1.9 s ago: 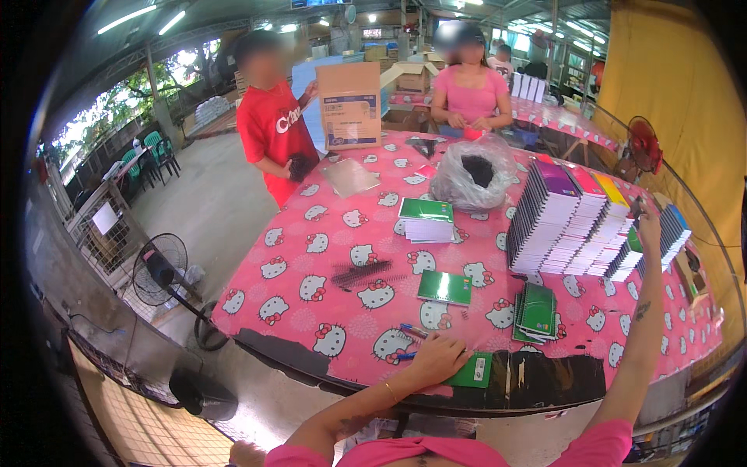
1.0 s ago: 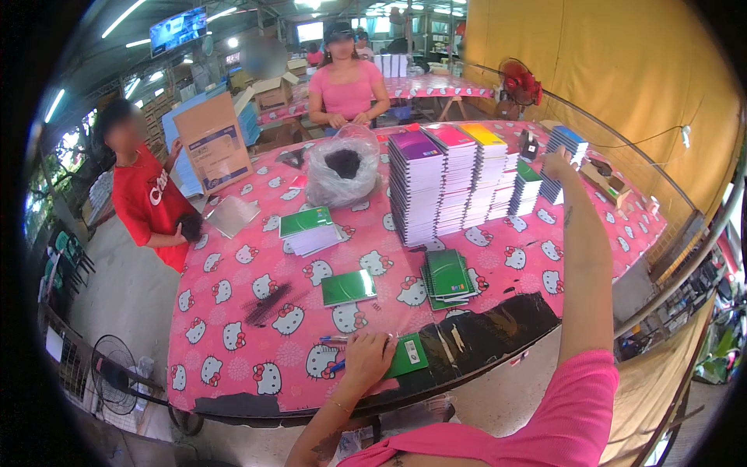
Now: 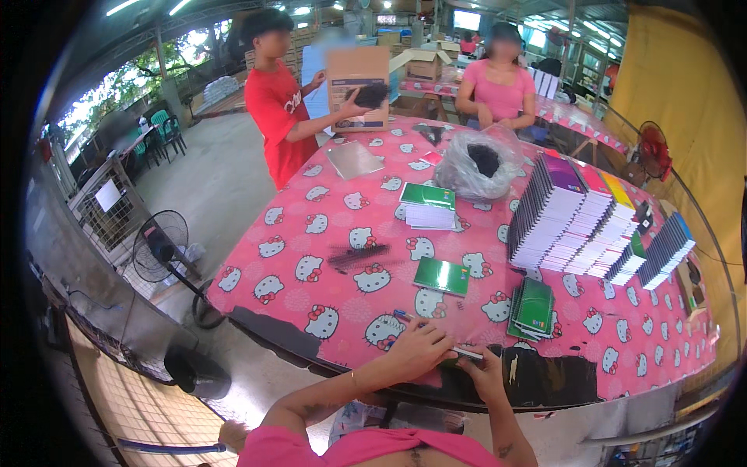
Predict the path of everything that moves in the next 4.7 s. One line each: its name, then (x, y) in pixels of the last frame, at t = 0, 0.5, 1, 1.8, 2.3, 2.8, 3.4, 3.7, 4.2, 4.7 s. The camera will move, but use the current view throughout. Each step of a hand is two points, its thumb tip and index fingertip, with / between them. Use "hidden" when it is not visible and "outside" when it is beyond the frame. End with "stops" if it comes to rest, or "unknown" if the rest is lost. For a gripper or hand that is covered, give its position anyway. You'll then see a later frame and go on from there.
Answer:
green notebook: (455, 355) (453, 356) (442, 347) (456, 356) (443, 348) (452, 353) (459, 359) (460, 353) (482, 347) (481, 350)
blue-handled pliers: (399, 326) (399, 326) (399, 326) (399, 326) (399, 326) (399, 326) (399, 326) (399, 326) (437, 322) (444, 347)
black spiral coil: hidden (437, 335) (437, 334) (442, 335) (445, 335) (462, 348) stops
left hand: (453, 353)/(453, 339) (454, 364)/(453, 344) (455, 385)/(456, 349) (458, 361)/(465, 338) (461, 385)/(463, 345) (461, 358)/(468, 339) (463, 358)/(470, 346) (462, 356)/(467, 343) (431, 333)/(432, 317) (449, 331)/(449, 345)
right hand: (459, 361)/(460, 348) (457, 364)/(455, 350) (459, 363)/(458, 349) (459, 359)/(458, 347) (459, 357)/(459, 343) (454, 359)/(457, 344) (478, 359)/(479, 355) (479, 356)/(481, 347) (481, 382)/(479, 367) (481, 382)/(478, 368)

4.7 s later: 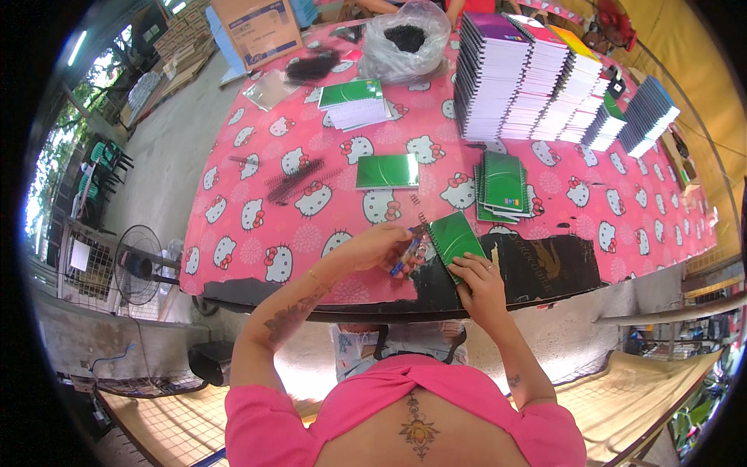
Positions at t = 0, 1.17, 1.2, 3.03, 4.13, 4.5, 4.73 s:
blue-handled pliers: (407, 253) (387, 255) stops
left hand: (410, 233)/(415, 248) (389, 214)/(389, 200) (390, 214)/(390, 200) (374, 205)/(374, 191) (363, 201)/(364, 193) (366, 202)/(367, 192) (349, 187)/(344, 173)
right hand: (463, 283)/(454, 268) (431, 223)/(429, 211) (427, 217)/(424, 205) unknown

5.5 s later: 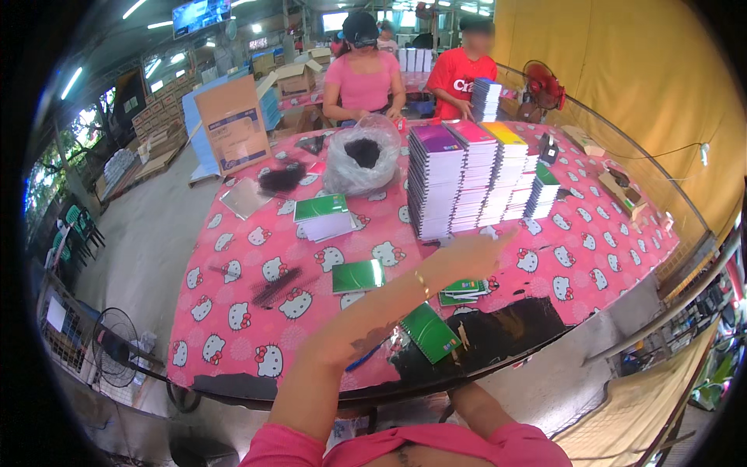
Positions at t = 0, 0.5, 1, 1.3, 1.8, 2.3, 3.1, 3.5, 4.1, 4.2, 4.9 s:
green notebook: (430, 333) (430, 333) (430, 333) (430, 333) (430, 333) (428, 332) (461, 269) stops
green notebook: (357, 276) (357, 276) (357, 276) (357, 276) (357, 276) (357, 276) (360, 275) (423, 303) (395, 315) (398, 314) (392, 317)
blue-handled pliers: (371, 351) (371, 351) (371, 351) (371, 351) (371, 351) (371, 351) (371, 351) (371, 351) (371, 351) (371, 351) (308, 338)
black spiral coil: hidden hidden hidden hidden hidden hidden hidden hidden (285, 285) (288, 282) (317, 332)
left hand: (495, 262)/(511, 222) (429, 155)/(417, 102) (310, 97)/(311, 53) (311, 91)/(311, 39) (298, 98)/(309, 55) (410, 330)/(409, 308) (358, 291)/(362, 279) (405, 307)/(406, 294) (301, 288)/(297, 282) (316, 289)/(311, 282) (325, 351)/(321, 332)

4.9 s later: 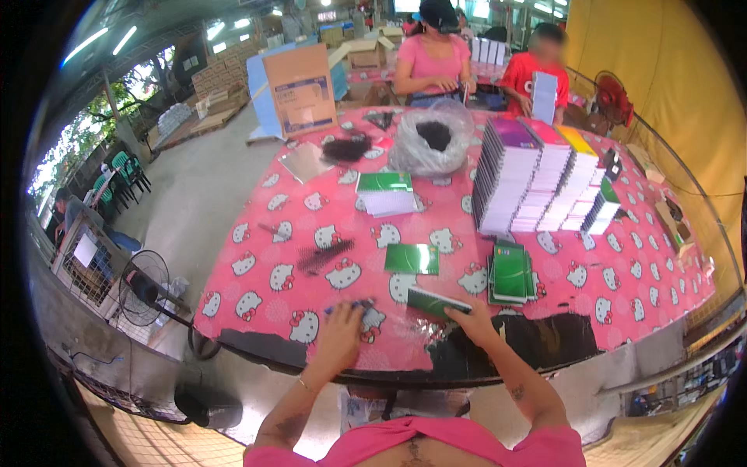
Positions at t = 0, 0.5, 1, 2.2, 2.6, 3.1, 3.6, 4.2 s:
green notebook: (438, 305) (438, 304) (437, 309) (439, 327) (438, 328) (437, 330) (440, 336) (443, 335)
black spiral coil: (360, 306) (382, 296) (381, 297) (396, 304) (393, 308) (393, 303) (395, 308) (408, 309)
left hand: (363, 327)/(363, 307) (392, 303)/(393, 291) (392, 301)/(393, 287) (412, 311)/(413, 303) (402, 314)/(403, 317) (423, 324)/(417, 296) (428, 334)/(423, 308) (445, 344)/(437, 306)
right hand: (447, 311)/(445, 300) (443, 312)/(439, 299) (443, 315)/(438, 302) (442, 331)/(438, 320) (440, 334)/(435, 321) (436, 337)/(434, 324) (443, 340)/(442, 326) (453, 337)/(452, 327)

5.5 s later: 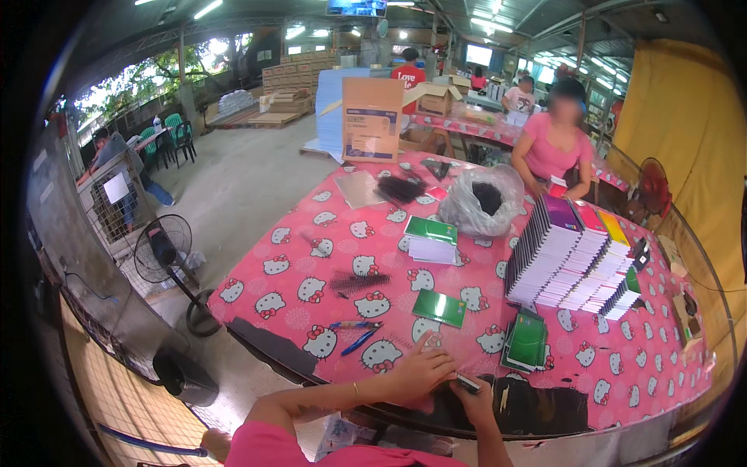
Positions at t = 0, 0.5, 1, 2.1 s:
green notebook: (458, 384) (450, 381) (450, 380) (440, 364)
black spiral coil: (420, 354) (421, 350) (426, 354) (443, 357)
left hand: (451, 384)/(454, 365) (455, 395)/(458, 356) (452, 381)/(456, 360) (450, 399)/(455, 360)
right hand: (452, 386)/(452, 373) (451, 381)/(449, 376) (446, 379)/(445, 371) (445, 372)/(445, 359)

